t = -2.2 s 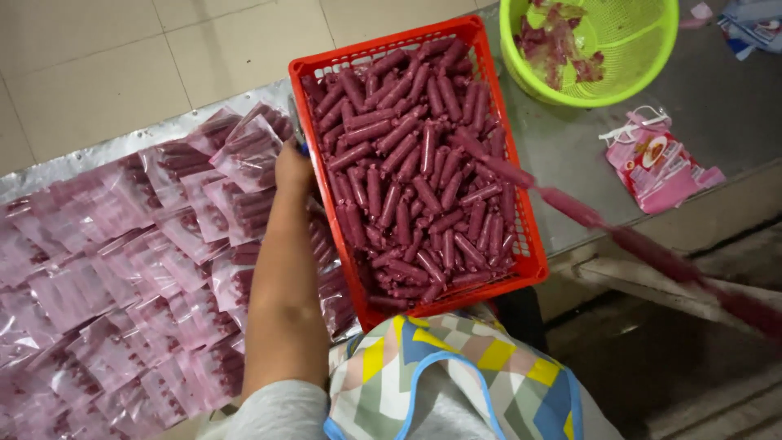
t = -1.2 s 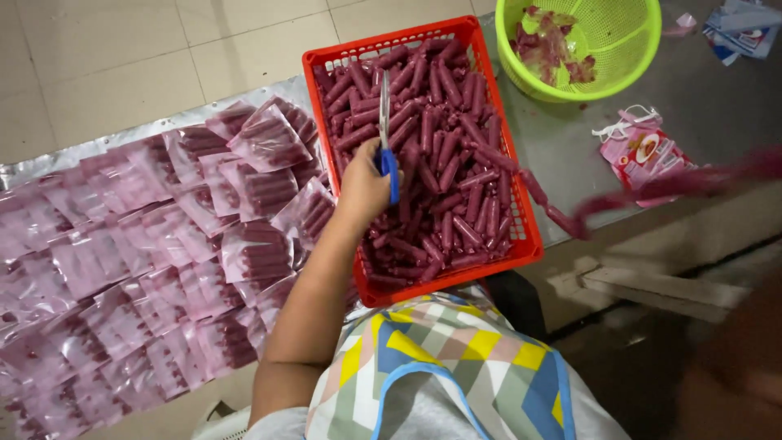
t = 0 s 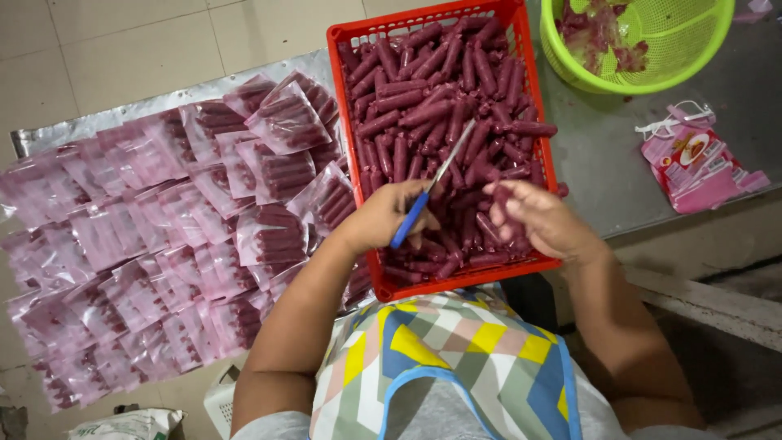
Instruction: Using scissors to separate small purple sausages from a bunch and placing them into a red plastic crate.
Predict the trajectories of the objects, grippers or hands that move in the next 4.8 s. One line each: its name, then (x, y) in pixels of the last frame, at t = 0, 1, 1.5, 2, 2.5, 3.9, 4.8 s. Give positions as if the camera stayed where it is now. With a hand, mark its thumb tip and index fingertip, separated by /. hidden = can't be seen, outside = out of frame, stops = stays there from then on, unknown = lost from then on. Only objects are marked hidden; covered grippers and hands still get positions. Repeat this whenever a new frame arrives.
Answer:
blue-handled scissors: (428, 192) (438, 197) (457, 230) (438, 233) (426, 237) (433, 189) (433, 207)
string of linked purple sausages: (511, 205) (509, 207) (608, 170) (617, 237) (511, 197) (493, 200) (476, 215)
left hand: (427, 224)/(443, 187) (436, 234)/(452, 195) (454, 255)/(472, 229) (437, 266)/(460, 231) (417, 272)/(435, 237) (430, 222)/(447, 186) (433, 241)/(444, 199)
right hand: (502, 209)/(488, 191) (501, 223)/(488, 200) (614, 161)/(607, 143) outside (503, 183)/(488, 172) (486, 220)/(475, 197) (475, 235)/(464, 216)

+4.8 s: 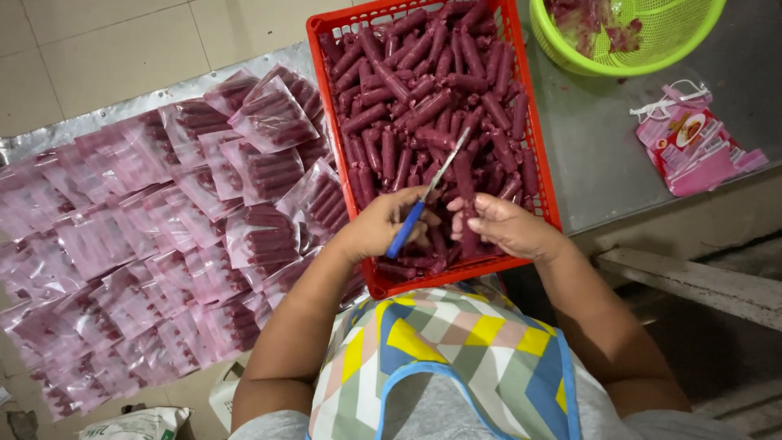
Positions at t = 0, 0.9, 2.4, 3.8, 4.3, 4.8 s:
blue-handled scissors: (424, 199) (407, 190) (430, 210) (370, 200) (370, 207) (379, 210)
string of linked purple sausages: (468, 205) (472, 184) (470, 161) hidden hidden hidden
string of linked purple sausages: hidden hidden hidden hidden (474, 106) (582, 202)
left hand: (424, 234)/(435, 191) (411, 226)/(422, 183) (431, 233)/(440, 192) (357, 227)/(361, 196) (359, 240)/(356, 200) (370, 236)/(369, 204)
right hand: (467, 226)/(456, 207) (474, 206)/(460, 195) (466, 181)/(475, 182) (504, 141)/(492, 125) (477, 114)/(466, 110) (660, 126)/(641, 142)

